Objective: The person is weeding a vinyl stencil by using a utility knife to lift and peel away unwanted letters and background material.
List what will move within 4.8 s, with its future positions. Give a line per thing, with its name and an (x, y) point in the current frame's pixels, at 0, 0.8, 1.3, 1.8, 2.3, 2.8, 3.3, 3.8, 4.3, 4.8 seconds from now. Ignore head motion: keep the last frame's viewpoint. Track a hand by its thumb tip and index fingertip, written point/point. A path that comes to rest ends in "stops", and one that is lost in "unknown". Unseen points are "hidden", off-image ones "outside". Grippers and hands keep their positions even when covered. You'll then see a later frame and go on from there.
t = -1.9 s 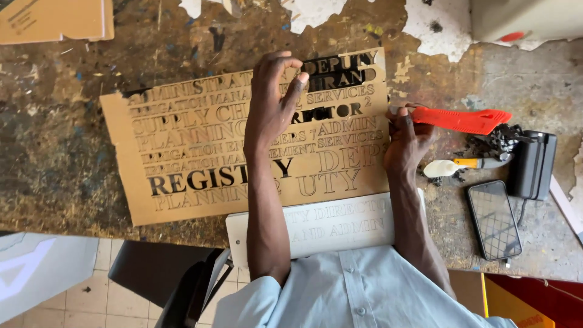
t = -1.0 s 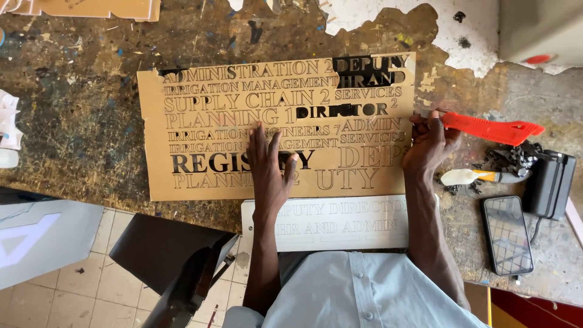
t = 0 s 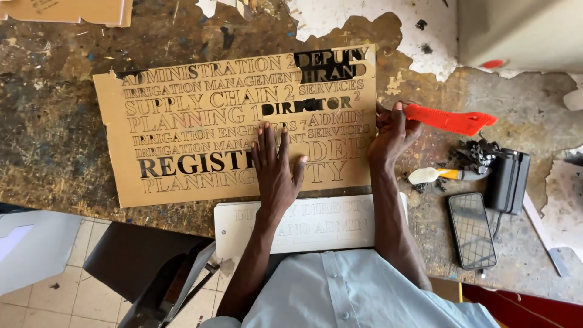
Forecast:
red utility knife: (446, 119) (442, 105) (433, 104) (462, 136) (352, 221) (354, 184) (387, 128) (429, 135) (417, 138) (417, 138)
white engraved sign plate: (312, 227) (312, 227) (312, 227) (312, 227) (304, 207) (279, 193) (314, 223) stops
left hand: (305, 155)/(286, 130) (304, 169)/(297, 145) (316, 200)/(313, 166) (323, 187)/(318, 163) (305, 253)/(318, 200) (282, 226)/(292, 185) (319, 183)/(328, 171) (362, 190)/(372, 177) (283, 176)/(275, 181) (262, 182)/(249, 197)
right hand: (400, 105)/(405, 114) (391, 103)/(398, 108) (380, 107)/(378, 114) (399, 132)/(402, 134) (352, 188)/(360, 184) (325, 170)/(326, 163) (355, 150)/(349, 155) (422, 152)/(397, 141) (304, 153)/(278, 147) (273, 138)/(270, 128)

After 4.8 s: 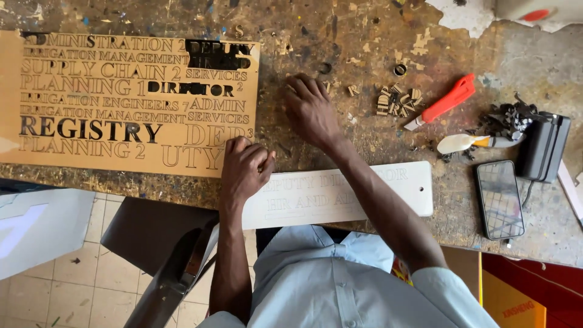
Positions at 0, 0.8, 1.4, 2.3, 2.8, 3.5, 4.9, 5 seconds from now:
bunch of small cut-out letters: hidden hidden hidden (230, 69) (237, 64) (318, 93) (299, 107) (299, 109)
left hand: (273, 153)/(260, 170) (287, 134)/(277, 119) (206, 136)/(197, 112) (216, 140)/(197, 124) (206, 138)/(215, 121) (201, 136)/(220, 113) (207, 133)/(220, 113) (207, 132)/(221, 113)
right hand: (284, 106)/(281, 95) (265, 74)/(268, 60) (236, 59)/(224, 32) (224, 89)/(220, 87) (237, 77)/(233, 79) (299, 100)/(295, 88) (281, 112)/(279, 103) (282, 113)/(280, 104)

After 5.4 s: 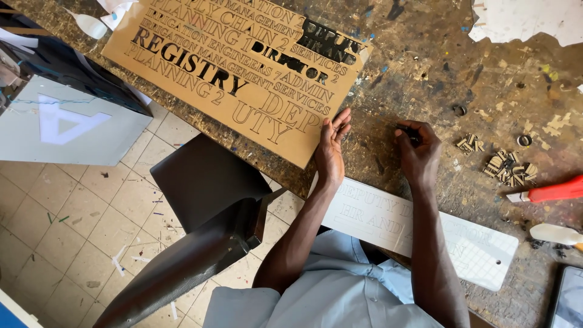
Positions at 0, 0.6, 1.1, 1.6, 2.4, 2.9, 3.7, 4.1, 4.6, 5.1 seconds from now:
bunch of small cut-out letters: (411, 136) (433, 138) (487, 162) (492, 161) (495, 166) (499, 167) (499, 167) hidden hidden hidden
left hand: (325, 121)/(344, 110) (322, 121)/(338, 112) (322, 122)/(334, 112) (322, 120)/(332, 111) (336, 121)/(342, 111) (379, 136)/(403, 133) (426, 176)/(425, 164) (327, 142)/(319, 147) (357, 149)/(342, 123) (358, 154)/(346, 127)
right hand: (399, 130)/(401, 123) (424, 136)/(428, 129) (480, 163)/(493, 150) (489, 164)/(505, 147) (512, 170)/(505, 163) (576, 160)/outside (423, 129)/(430, 110) (472, 130)/(471, 108) (501, 139)/(497, 127) (530, 146)/(507, 160)

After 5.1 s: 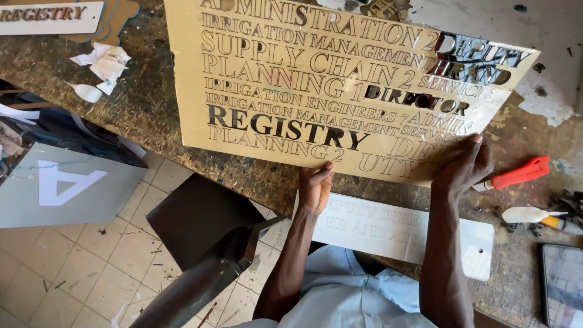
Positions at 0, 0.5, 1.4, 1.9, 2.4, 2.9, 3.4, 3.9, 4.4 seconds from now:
left hand: (332, 169)/(318, 146) (318, 162)/(316, 163) (311, 165)/(312, 154) (310, 165)/(311, 154) (308, 160)/(309, 149) (314, 158)/(310, 145) (298, 141)/(296, 136) (284, 136)/(283, 131) (284, 153)/(281, 150)
right hand: (480, 138)/(464, 154) (477, 137)/(465, 149) (475, 139)/(471, 137) (475, 139)/(470, 137) (463, 139)/(460, 133) (433, 128)/(448, 122) (437, 132)/(436, 118) (420, 158)/(421, 154) (427, 144)/(428, 136)

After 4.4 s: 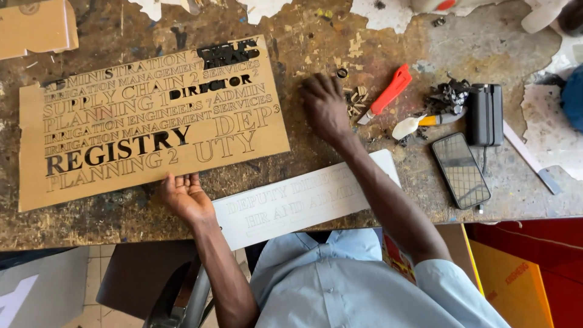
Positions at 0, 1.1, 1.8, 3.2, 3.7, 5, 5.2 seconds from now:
white engraved sign plate: (301, 201) (302, 196) (302, 197) (295, 146) (353, 149) (292, 195) (292, 193)
left hand: (170, 176)/(168, 174) (291, 237)/(280, 183) (283, 235)/(279, 187) (222, 207)/(224, 195) (232, 201)/(235, 189) (291, 219)/(283, 192) (296, 231)/(286, 187)
right hand: (300, 99)/(296, 92) (319, 225)/(306, 165) (326, 226)/(308, 171) (345, 194)/(360, 125) (379, 192)/(385, 123) (318, 216)/(298, 173) (322, 219)/(298, 173)

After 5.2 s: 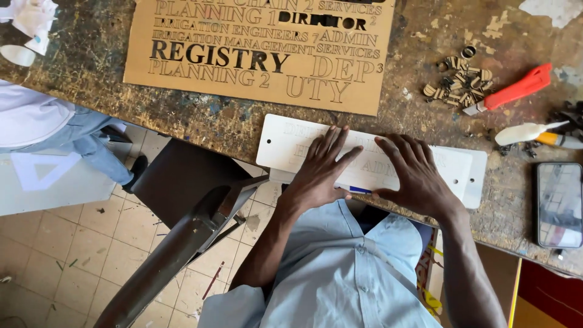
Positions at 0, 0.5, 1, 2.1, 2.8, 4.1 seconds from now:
left hand: (349, 198)/(360, 150) (351, 201)/(358, 147) (347, 199)/(358, 149) (338, 129)/(330, 119) (326, 124)/(323, 127) (337, 203)/(363, 153)
right hand: (379, 197)/(378, 140) (374, 201)/(372, 144) (366, 186)/(366, 136) (369, 116)/(379, 96) (369, 102)/(378, 87) (365, 209)/(362, 146)

